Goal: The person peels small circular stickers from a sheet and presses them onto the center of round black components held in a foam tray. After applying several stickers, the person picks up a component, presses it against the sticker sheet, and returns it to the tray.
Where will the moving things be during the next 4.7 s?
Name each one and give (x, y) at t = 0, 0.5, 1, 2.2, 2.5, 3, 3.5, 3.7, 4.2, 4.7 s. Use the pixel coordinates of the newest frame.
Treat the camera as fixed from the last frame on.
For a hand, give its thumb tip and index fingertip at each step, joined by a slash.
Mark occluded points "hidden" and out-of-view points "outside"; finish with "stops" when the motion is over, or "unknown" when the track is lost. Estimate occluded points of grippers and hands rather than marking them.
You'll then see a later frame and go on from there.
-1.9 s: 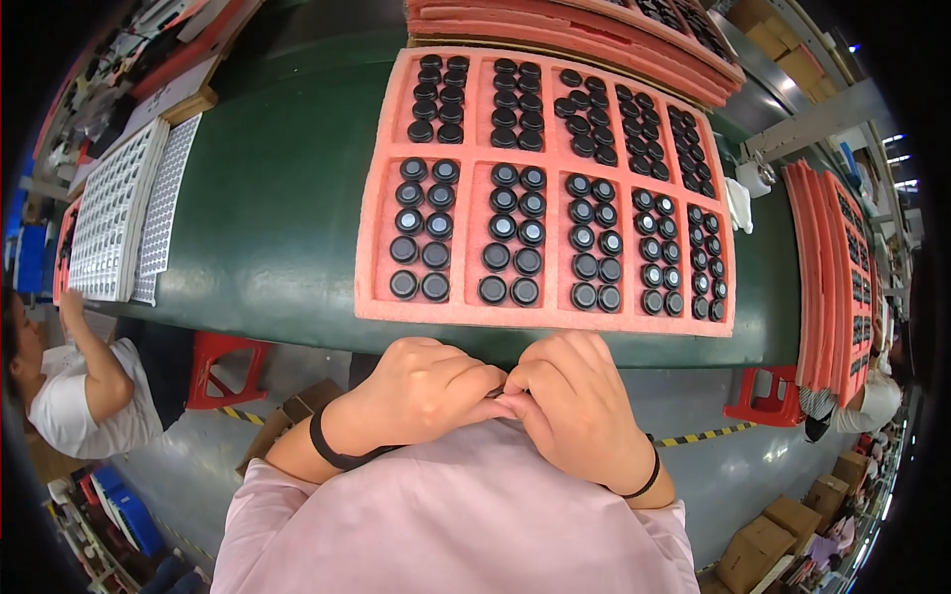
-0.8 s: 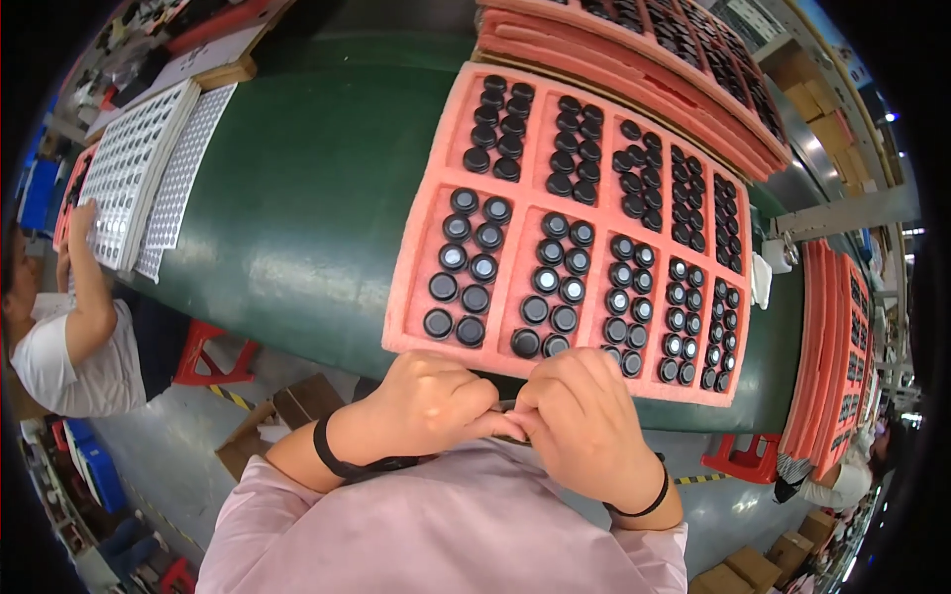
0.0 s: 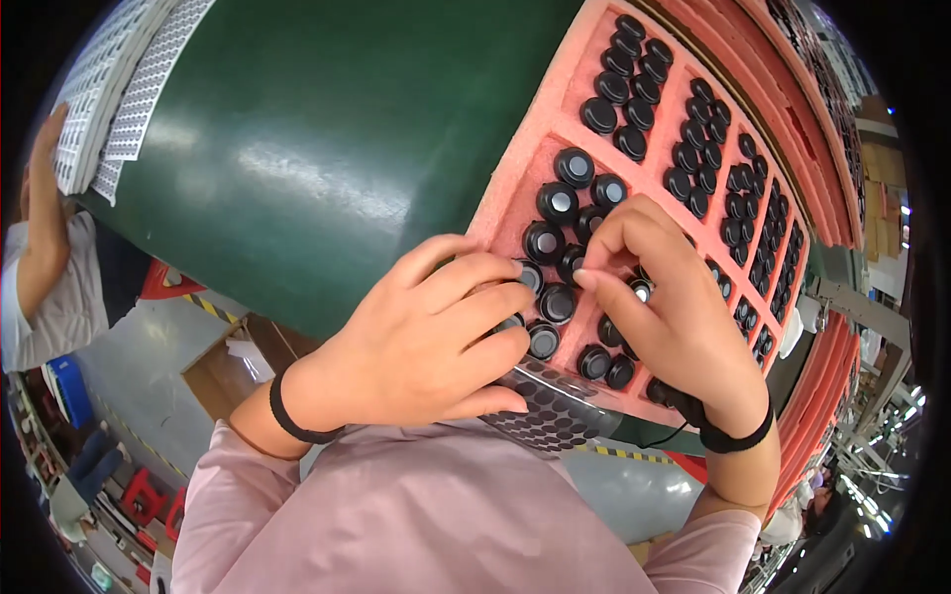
clear sheet of black round stickers: (547, 411) (560, 397) (563, 393) (568, 387) (564, 390) (565, 400) (587, 418) stops
left hand: (523, 411)/(504, 344) (527, 405)/(486, 343) (533, 405)/(487, 344) (539, 416)/(484, 358) (547, 426)/(484, 374) (541, 431)/(478, 373) (559, 429)/(514, 370) stops
right hand: (588, 285)/(600, 272) (573, 260)/(578, 249) (576, 258)/(578, 249) (555, 394)/(563, 369) (561, 407)/(568, 384) (588, 424)/(586, 408) (613, 279)/(615, 267) (607, 279)/(607, 267) (605, 278)/(606, 267) (618, 268)/(627, 261)

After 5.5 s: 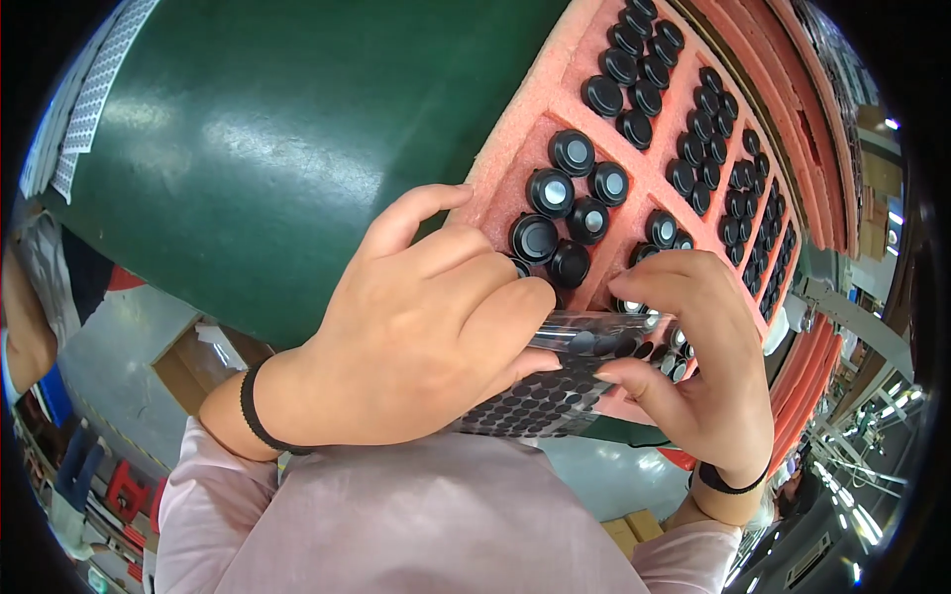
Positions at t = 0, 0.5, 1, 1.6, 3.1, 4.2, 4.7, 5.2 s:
clear sheet of black round stickers: (550, 383) (533, 391) (555, 375) (579, 364) (530, 387) (613, 378) stops
left hand: (539, 368)/(536, 304) (529, 347)/(519, 304) (535, 365)/(505, 300) (541, 381)/(499, 321) (534, 351)/(489, 324) (550, 401)/(547, 339) (551, 393)/(551, 326) (550, 391)/(551, 326)
right hand: (604, 364)/(624, 297) (595, 340)/(600, 319) (607, 304)/(621, 287) (583, 202)/(587, 192) (582, 356)/(604, 325) (615, 235)/(621, 224) (613, 232)/(615, 222) (608, 228)/(614, 220)

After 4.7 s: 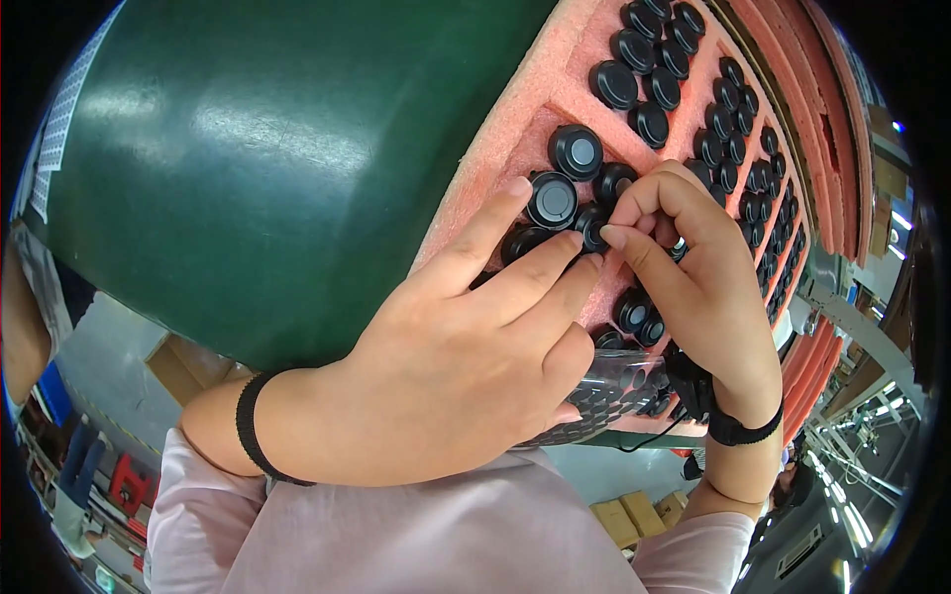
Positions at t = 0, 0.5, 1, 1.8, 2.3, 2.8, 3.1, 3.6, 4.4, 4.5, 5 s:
clear sheet of black round stickers: (609, 395) (612, 396) (607, 400) (554, 409) (568, 396) (543, 371) (546, 360) (554, 357) (547, 366) (544, 367) (563, 378)
left hand: (544, 411)/(546, 343) (543, 409)/(546, 343) (549, 410)/(539, 345) (524, 375)/(496, 344) (523, 356)/(505, 289) (469, 347)/(470, 267) (463, 356)/(463, 277) (469, 353)/(467, 281) (475, 346)/(472, 272) (482, 342)/(475, 264) (529, 352)/(525, 277)
right hand: (618, 239)/(622, 229) (613, 234)/(621, 226) (653, 305)/(671, 289) (605, 372)/(656, 357) (678, 290)/(726, 284) (617, 168)/(620, 155) (608, 179)/(615, 167) (606, 181)/(612, 165) (632, 180)/(641, 161) (643, 215)/(659, 193) (620, 339)/(648, 304)

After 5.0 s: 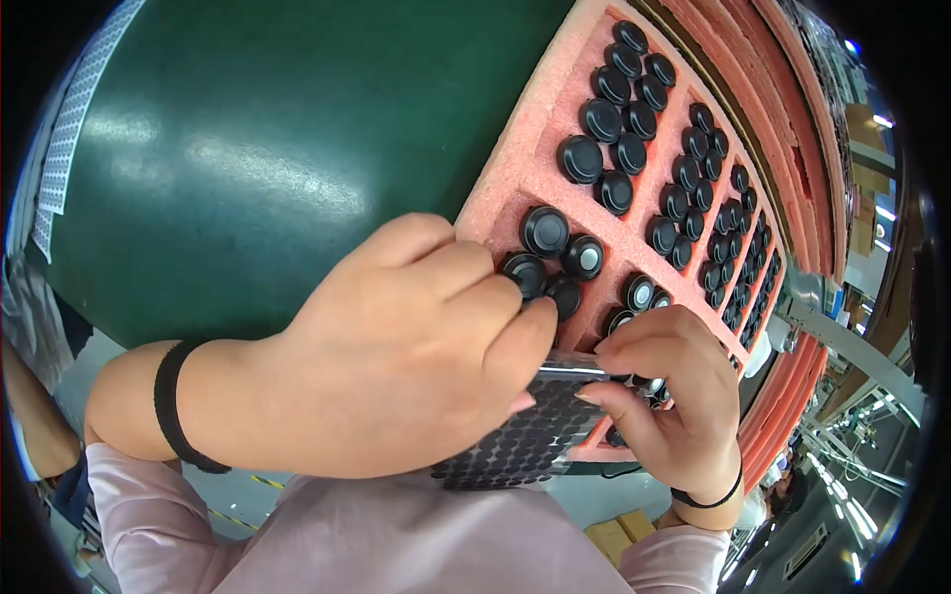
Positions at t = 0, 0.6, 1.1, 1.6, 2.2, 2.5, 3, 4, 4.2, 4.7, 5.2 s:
clear sheet of black round stickers: (532, 428) (541, 427) (548, 427) (552, 422) (532, 433) (535, 432) (533, 432) (568, 500) (567, 516) (526, 523) (486, 503)
round black component: (544, 230) (544, 230) (544, 230) (544, 230) (544, 230) (544, 230) (544, 230) (553, 236) (567, 236) (611, 474) (581, 539)
left hand: (503, 406)/(496, 345) (503, 384)/(514, 343) (498, 378)/(516, 341) (499, 394)/(517, 341) (502, 388)/(515, 338) (509, 387)/(519, 339) (510, 387)/(524, 336) (499, 463)/(516, 427) (514, 482)/(540, 439) (470, 522)/(503, 520) (455, 493)/(455, 504)
right hand: (584, 390)/(607, 362) (604, 377)/(628, 347) (607, 372)/(614, 352) (638, 365)/(652, 348) (604, 269)/(610, 259) (603, 268)/(608, 257) (602, 265)/(609, 258) (578, 239)/(566, 204) (588, 249)/(579, 203) (583, 491)/(617, 413) (535, 559)/(601, 519)

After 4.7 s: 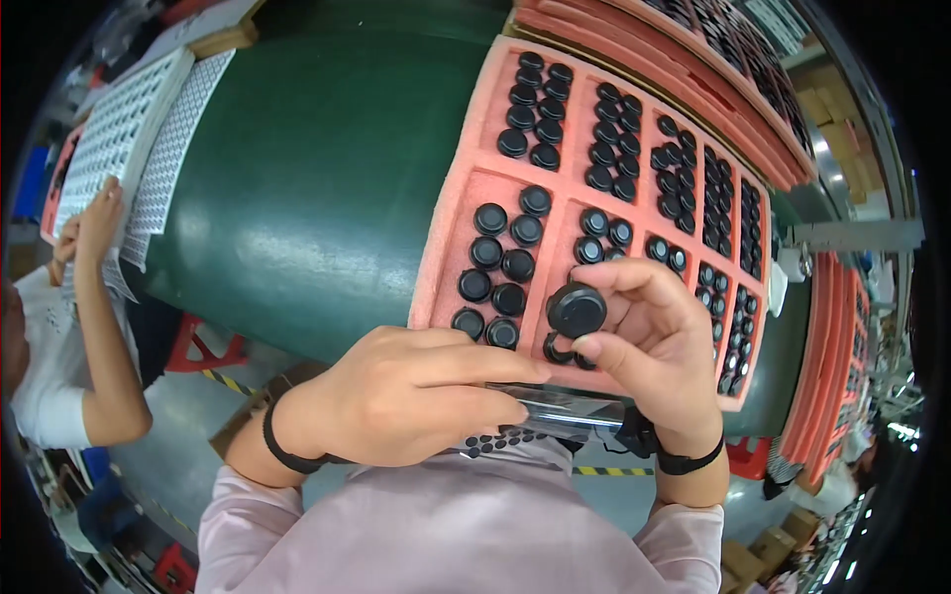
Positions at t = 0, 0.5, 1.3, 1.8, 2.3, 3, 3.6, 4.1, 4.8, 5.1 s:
clear sheet of black round stickers: (542, 419) (507, 415) (542, 444) (541, 439) (542, 438) (536, 437) (519, 455) (520, 456) (572, 402) (575, 428)
round black component: (576, 309) (585, 411) (538, 383) (538, 381) (541, 385) (540, 382) (520, 195) (509, 193) stops
left hand: (492, 429)/(515, 407) (476, 401)/(473, 401) (550, 392)/(563, 372) (542, 388)/(556, 371) (507, 405)/(549, 378) (512, 410)/(533, 373) (451, 451)/(463, 456) (444, 458)/(456, 455) (529, 391)/(576, 355) (551, 424)/(592, 394)
right hand: (570, 348)/(572, 272) (559, 459)/(607, 390) (539, 409)/(572, 363) (541, 409)/(569, 359) (538, 415)/(568, 352) (536, 407)/(564, 352) (539, 214)/(540, 176) (542, 209)/(536, 169) (607, 405)/(637, 359) (581, 435)/(610, 402)

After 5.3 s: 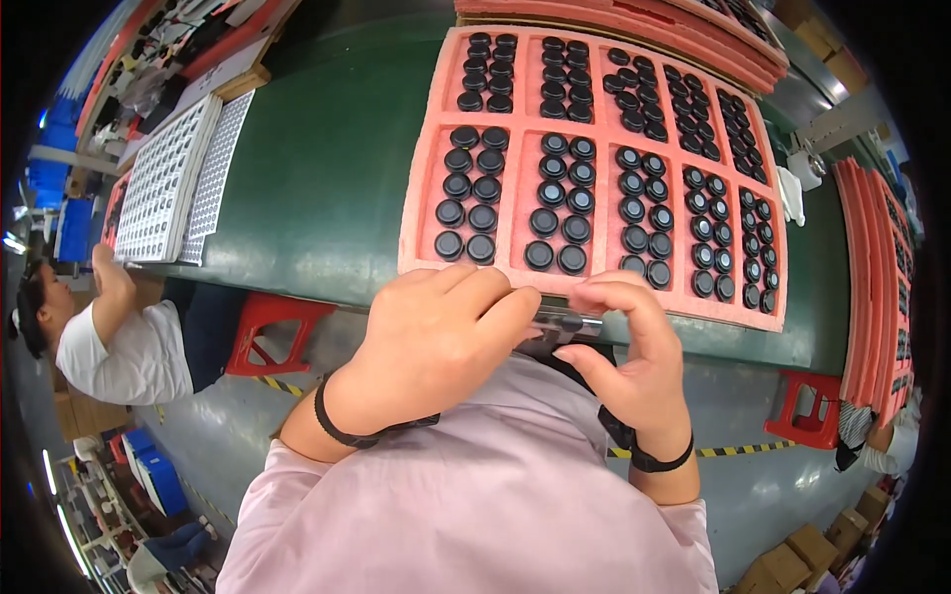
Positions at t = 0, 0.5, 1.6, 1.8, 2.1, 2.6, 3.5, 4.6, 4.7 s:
clear sheet of black round stickers: (562, 327) (566, 307) (589, 312) (593, 311) (595, 307) (594, 305) (587, 305) (567, 325) (567, 326)
left hand: (515, 337)/(526, 296) (515, 318)/(532, 294) (545, 336)/(543, 284) (543, 340)/(539, 289) (546, 337)/(542, 286) (544, 335)/(542, 284) (546, 334)/(540, 281) (547, 352)/(536, 325) (549, 351)/(536, 327)
right hand: (562, 341)/(581, 302) (585, 324)/(590, 311) (581, 204)/(583, 195) (580, 210)/(580, 199) (583, 212)/(580, 199) (580, 211)/(579, 199) (578, 329)/(580, 284) (570, 348)/(568, 316) (571, 348)/(569, 317)

